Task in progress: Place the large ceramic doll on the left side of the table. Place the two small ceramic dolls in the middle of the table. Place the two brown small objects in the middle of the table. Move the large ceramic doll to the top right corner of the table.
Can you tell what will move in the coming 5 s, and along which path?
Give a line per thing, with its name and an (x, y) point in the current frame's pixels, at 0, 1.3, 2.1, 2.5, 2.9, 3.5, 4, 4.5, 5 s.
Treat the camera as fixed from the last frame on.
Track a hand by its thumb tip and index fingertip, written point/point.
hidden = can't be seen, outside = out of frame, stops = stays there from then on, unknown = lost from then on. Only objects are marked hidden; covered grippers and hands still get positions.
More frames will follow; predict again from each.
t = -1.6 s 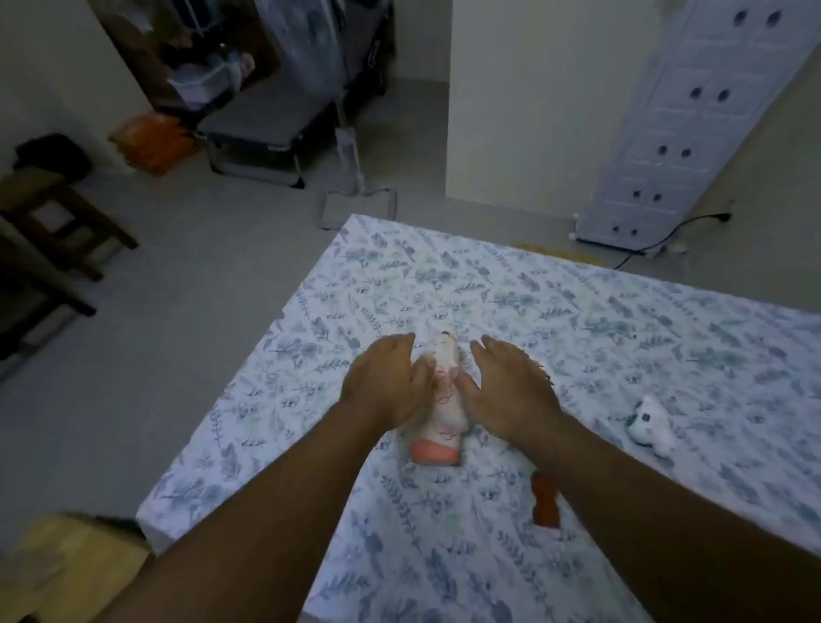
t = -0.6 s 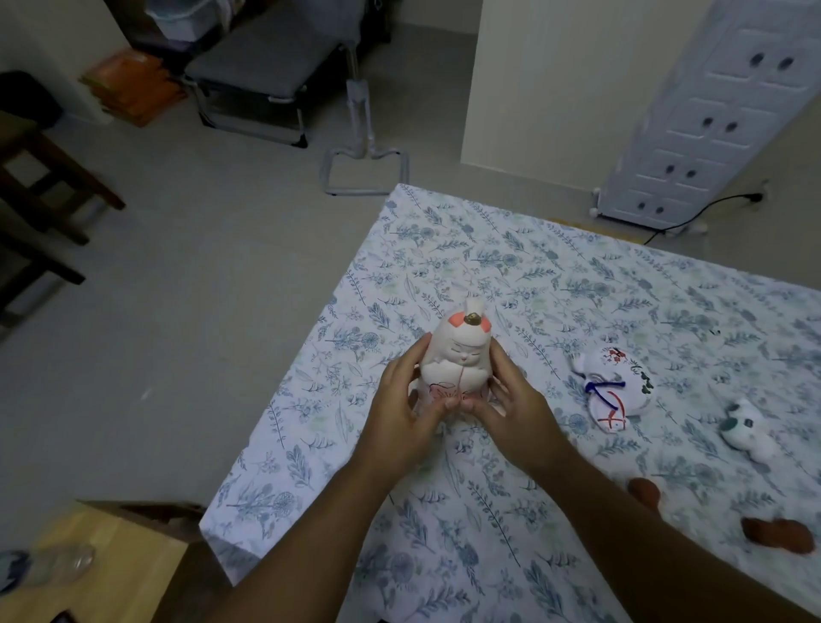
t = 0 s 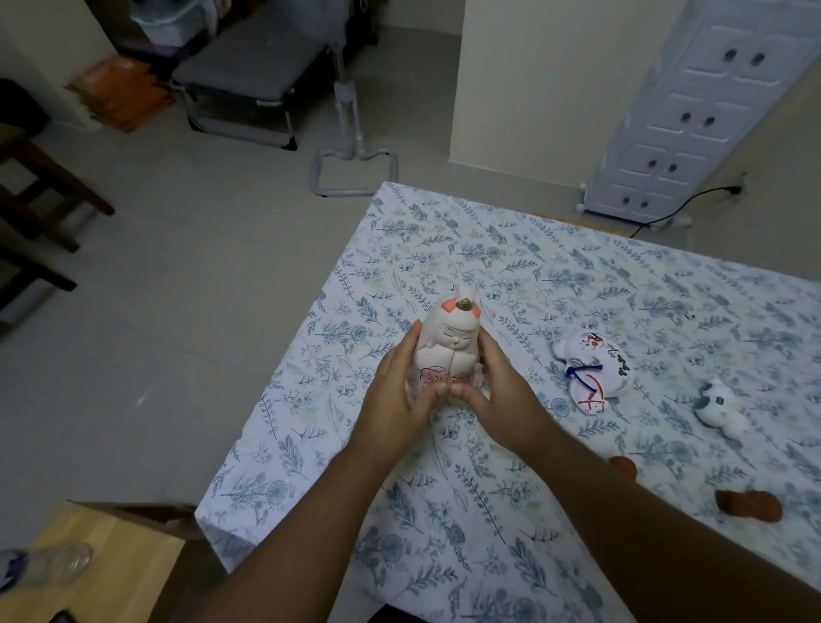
white ceramic figurine with blue ribbon: (593, 367) (632, 354) (620, 361) stops
tiny white ceramic figurine: (721, 409) (702, 396) (695, 390) stops
small brown figurine: (622, 468) (622, 468) (622, 468) (632, 474) (656, 484) (655, 476) stops
small brown figurine: (749, 505) (749, 505) (749, 505) (767, 510) (751, 500) (716, 486) (718, 491) (698, 490) (698, 490)
left hand: (447, 378)/(418, 323) (651, 375)/(618, 345) (654, 419)/(608, 377) (659, 494)/(628, 477) (668, 498)/(650, 473) (667, 496)/(657, 483) (670, 498)/(653, 477) (574, 463)/(537, 425) (456, 368)/(425, 320)
right hand: (452, 388)/(458, 326) (705, 414)/(721, 388) (716, 431)/(737, 399) (746, 490)/(771, 501) (719, 512)/(735, 470) (691, 501)/(696, 478) (688, 505)/(692, 479) (628, 471)/(628, 424) (449, 385)/(471, 314)

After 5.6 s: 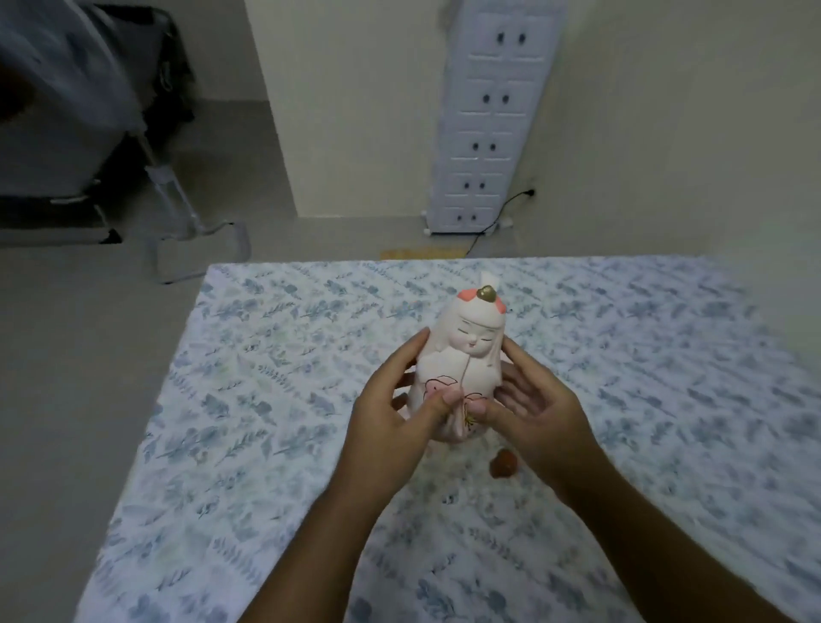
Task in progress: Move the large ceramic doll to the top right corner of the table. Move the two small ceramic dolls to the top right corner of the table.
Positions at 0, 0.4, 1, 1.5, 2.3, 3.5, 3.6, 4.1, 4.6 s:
large white ceramic doll: (462, 360) (696, 319) (771, 275) (774, 277) (765, 280) stops
white ceramic figurine with blue ribbon: (461, 370) (461, 370) (461, 370) (461, 370) (461, 370) (566, 344) (630, 342) (776, 344) (773, 347)
tiny white ceramic figurine: (524, 372) (524, 372) (524, 372) (524, 372) (524, 372) (628, 371) (690, 373) (802, 379) (790, 382)
left hand: (452, 389)/(434, 333) (685, 300)/(689, 279) (756, 255)/(765, 250) (760, 257)/(768, 251) (678, 291)/(658, 279) (587, 358)/(577, 321) (642, 356)/(639, 325) (776, 350)/(784, 331) (776, 353)/(773, 335)
right hand: (473, 412)/(491, 340) (701, 360)/(726, 312) (765, 285)/(799, 268) (760, 287)/(813, 266) (692, 322)/(709, 302) (625, 386)/(640, 358) (671, 387)/(693, 366) (776, 378)/(806, 369) (769, 382)/(797, 374)

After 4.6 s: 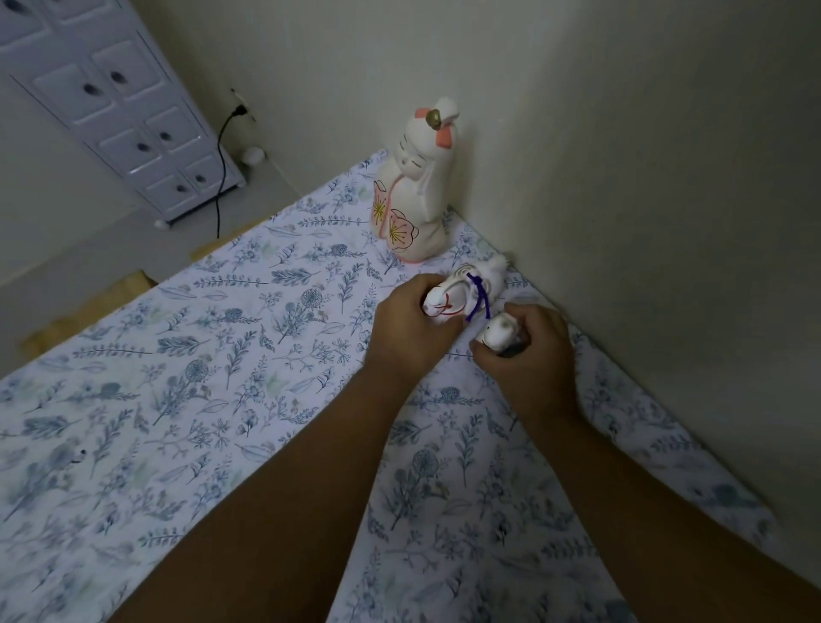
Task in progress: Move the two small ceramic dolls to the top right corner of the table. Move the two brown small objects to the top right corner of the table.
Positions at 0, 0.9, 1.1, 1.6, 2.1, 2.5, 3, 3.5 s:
tiny white ceramic figurine: (500, 331) (498, 354) stops
small brown figurine: hidden hidden hidden hidden outside outside (542, 448) (577, 417)
small brown figurine: hidden hidden hidden hidden outside outside (608, 464) (626, 448)
left hand: (459, 314)/(451, 284) (468, 322)/(452, 288) (436, 361)/(402, 317) outside outside outside (548, 461)/(548, 422) (585, 435)/(576, 388)
right hand: (476, 346)/(504, 318) (463, 369)/(504, 331) (456, 382)/(506, 329) outside outside outside (593, 467)/(601, 461) (606, 451)/(618, 437)

